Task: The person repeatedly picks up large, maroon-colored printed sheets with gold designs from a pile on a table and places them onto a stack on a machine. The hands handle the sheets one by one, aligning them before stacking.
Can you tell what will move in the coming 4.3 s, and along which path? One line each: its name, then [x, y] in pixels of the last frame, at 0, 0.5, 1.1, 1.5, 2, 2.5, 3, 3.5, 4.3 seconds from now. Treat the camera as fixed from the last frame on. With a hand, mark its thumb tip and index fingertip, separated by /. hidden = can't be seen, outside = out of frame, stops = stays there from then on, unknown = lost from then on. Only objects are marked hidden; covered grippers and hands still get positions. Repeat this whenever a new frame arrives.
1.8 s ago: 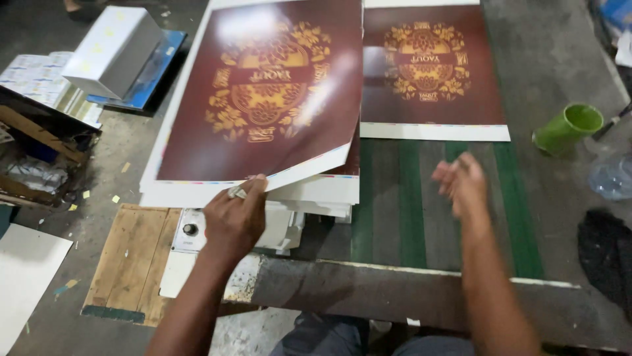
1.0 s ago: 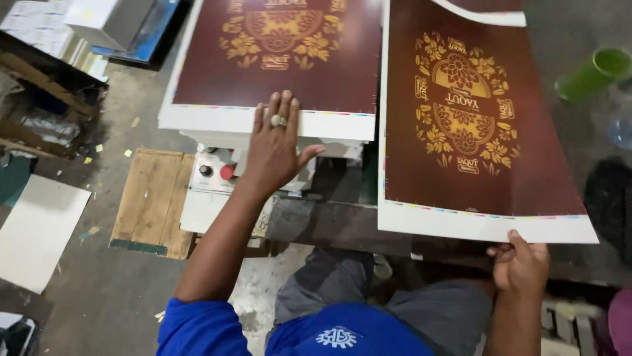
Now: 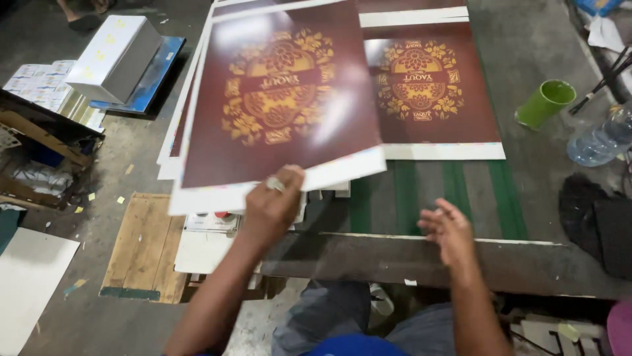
maroon sheet with gold design: [279, 85] [328, 182] [438, 207] [426, 190] [423, 143] [423, 143] [423, 143] hidden hidden
maroon sheet with gold design: hidden [256, 65] [274, 100] [278, 96] [276, 98] [357, 141] [456, 187] [436, 170] [463, 139]
maroon sheet with gold design: hidden hidden hidden hidden hidden [232, 91] [232, 91] [278, 101] [350, 182]
left hand: [295, 185]/[301, 170] [360, 247]/[362, 222] [285, 184]/[281, 166] [284, 188]/[280, 178] [269, 195]/[276, 181] [398, 292]/[397, 255] [305, 188]/[281, 151] [289, 175]/[279, 167] [387, 303]/[394, 276]
right hand: [440, 212]/[439, 200] [448, 255]/[450, 242] [514, 311]/[518, 302] [492, 264]/[497, 253] [475, 204]/[487, 199] [440, 254]/[435, 244] [514, 318]/[519, 309] [483, 271]/[486, 262] [421, 278]/[412, 264]

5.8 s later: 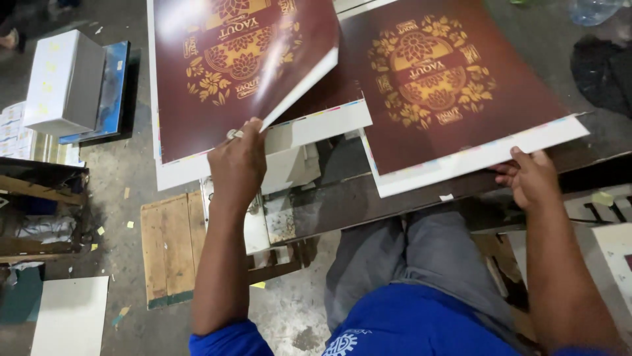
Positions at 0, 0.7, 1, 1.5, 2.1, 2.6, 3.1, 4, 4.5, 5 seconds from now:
maroon sheet with gold design: [430, 71] outside outside outside hidden hidden hidden hidden hidden hidden
maroon sheet with gold design: [240, 40] [448, 106] [469, 121] [486, 147] [450, 96] [481, 64] [481, 64] [481, 64] hidden hidden
maroon sheet with gold design: hidden [313, 59] [313, 59] [279, 66] [276, 59] [374, 104] [426, 97] [459, 119] [437, 87] [480, 59]
maroon sheet with gold design: hidden hidden hidden hidden hidden [219, 103] [219, 103] [270, 65] [261, 63] [389, 108]
left hand: [261, 131]/[258, 124] [465, 242]/[459, 212] [351, 170]/[332, 144] [321, 150]/[297, 125] [321, 154]/[311, 129] [417, 192]/[417, 177] [380, 192]/[368, 168] [312, 145]/[301, 132] [292, 135]/[293, 127] [447, 210]/[441, 185]
right hand: [513, 154]/[514, 145] [471, 198]/[462, 193] [541, 208]/[543, 198] [563, 236]/[568, 223] [523, 166]/[524, 155] [459, 201]/[448, 183] [534, 204]/[538, 190] [555, 208]/[560, 195] [531, 159]/[532, 146] [458, 202]/[445, 184]

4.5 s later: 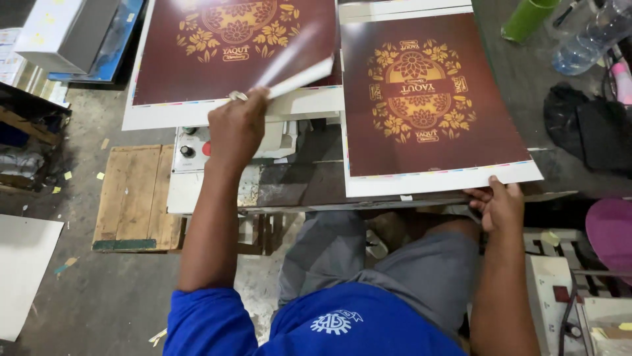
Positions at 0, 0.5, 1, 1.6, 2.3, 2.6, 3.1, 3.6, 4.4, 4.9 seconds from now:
maroon sheet with gold design: [418, 91] [442, 57] [442, 57] [442, 57] hidden hidden hidden hidden hidden hidden
maroon sheet with gold design: [239, 15] [318, 56] [413, 98] [436, 141] [417, 104] [417, 104] [417, 104] [417, 104] hidden hidden
maroon sheet with gold design: hidden [184, 38] [184, 38] [236, 23] [221, 39] [288, 62] [386, 93] [442, 143] [421, 113] [413, 80]
maroon sheet with gold design: hidden hidden hidden hidden hidden [167, 62] [167, 62] [232, 41] [227, 45] [242, 48]
left hand: [264, 99]/[266, 92] [390, 198]/[388, 173] [300, 142]/[286, 112] [267, 108]/[264, 95] [240, 91]/[241, 83] [351, 185]/[359, 161] [324, 170]/[318, 148] [243, 93]/[243, 86] [247, 111]/[249, 104] [261, 120]/[262, 111]
right hand: [493, 181]/[497, 170] [411, 202]/[405, 185] [500, 223]/[504, 213] [513, 262]/[518, 250] [501, 222]/[508, 210] [437, 216]/[436, 200] [474, 223]/[478, 212] [522, 262]/[525, 253] [503, 217]/[497, 208] [426, 162]/[445, 140]

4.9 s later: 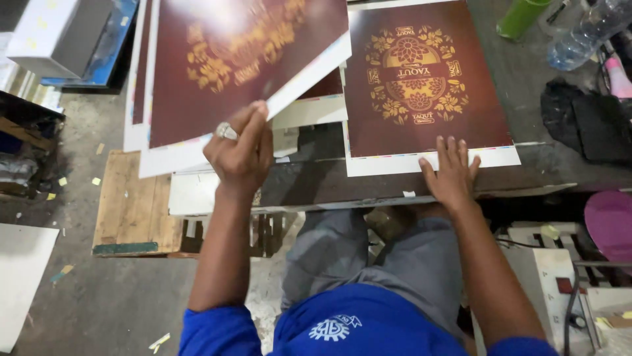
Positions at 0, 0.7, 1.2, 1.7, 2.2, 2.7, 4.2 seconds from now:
maroon sheet with gold design: [415, 74] outside outside outside hidden hidden hidden
maroon sheet with gold design: [247, 40] outside [374, 52] [426, 100] [415, 66] [419, 22] [419, 22]
maroon sheet with gold design: hidden [154, 25] [154, 25] [227, 11] outside [292, 11] [422, 105]
maroon sheet with gold design: hidden hidden hidden hidden hidden [176, 7] [245, 0]
left hand: [262, 115]/[264, 106] [333, 155]/[333, 147] [302, 135]/[291, 116] [251, 109]/[253, 92] [260, 118]/[262, 97] [335, 156]/[345, 124] [257, 73]/[256, 67]
right hand: [425, 158]/[444, 135] [376, 172]/[373, 160] [469, 173]/[470, 165] [492, 212]/[496, 206] [465, 167]/[470, 159] [416, 169]/[414, 156] [496, 214]/[497, 203]

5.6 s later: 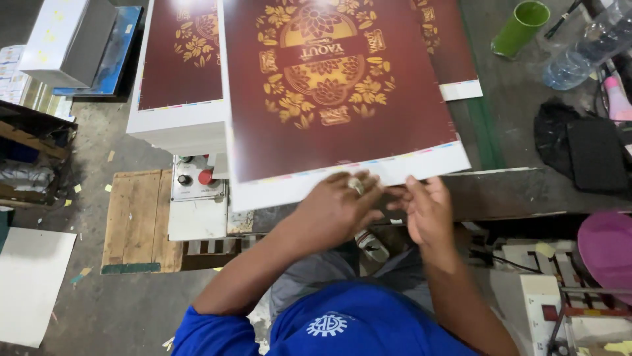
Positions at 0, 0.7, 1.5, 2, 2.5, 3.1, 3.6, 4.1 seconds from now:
maroon sheet with gold design: [324, 54] [429, 125] [402, 78] [402, 78] hidden hidden hidden hidden
maroon sheet with gold design: [193, 35] [193, 35] [242, 43] [297, 98] [407, 123] [414, 157] [400, 107] [390, 60]
maroon sheet with gold design: hidden hidden hidden [221, 106] [221, 106] [221, 106] [221, 106] [207, 24]
left hand: [376, 218]/[379, 190] [279, 124]/[262, 97] [260, 145]/[262, 136] [378, 231]/[374, 215] [163, 181]/[154, 181] [185, 179]/[177, 179] [237, 146]/[209, 120] [249, 133]/[237, 118]
right hand: [412, 180]/[408, 168] [506, 241]/[507, 228] [474, 167]/[486, 160] [406, 202]/[407, 184] [510, 242]/[513, 227] [504, 256]/[514, 245] [479, 185]/[487, 173] [464, 197]/[470, 183]

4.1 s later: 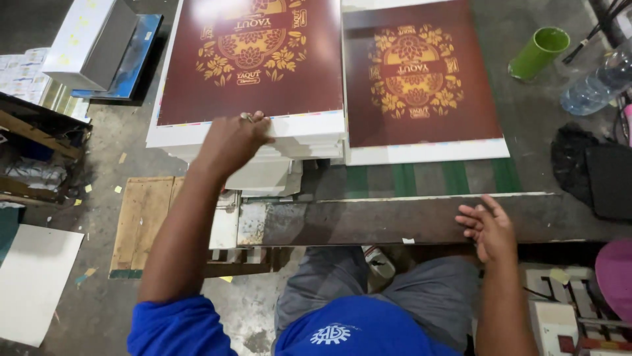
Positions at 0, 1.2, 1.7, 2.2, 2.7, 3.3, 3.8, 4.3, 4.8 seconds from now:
maroon sheet with gold design: [252, 28] [409, 70] [432, 120] [418, 62] [432, 33] hidden hidden hidden hidden
maroon sheet with gold design: hidden [270, 43] [263, 34] [262, 42] [334, 81] [443, 121] [428, 105] [428, 76] [428, 76]
maroon sheet with gold design: hidden hidden hidden hidden [203, 69] [203, 69] [258, 46] [244, 59] [330, 109]
left hand: [272, 135]/[261, 120] [341, 159]/[337, 139] [275, 130]/[267, 127] [268, 146]/[274, 135] [379, 206]/[385, 179] [287, 154]/[278, 120] [287, 167]/[280, 138] [230, 132]/[234, 128] [389, 246]/[388, 219]
right hand: [479, 210]/[485, 196] [468, 197]/[474, 185] [485, 212]/[490, 203] [462, 139]/[458, 136] [406, 200]/[392, 186] [513, 243]/[518, 236] [485, 198]/[488, 190] [467, 191]/[474, 180] [405, 215]/[396, 202]

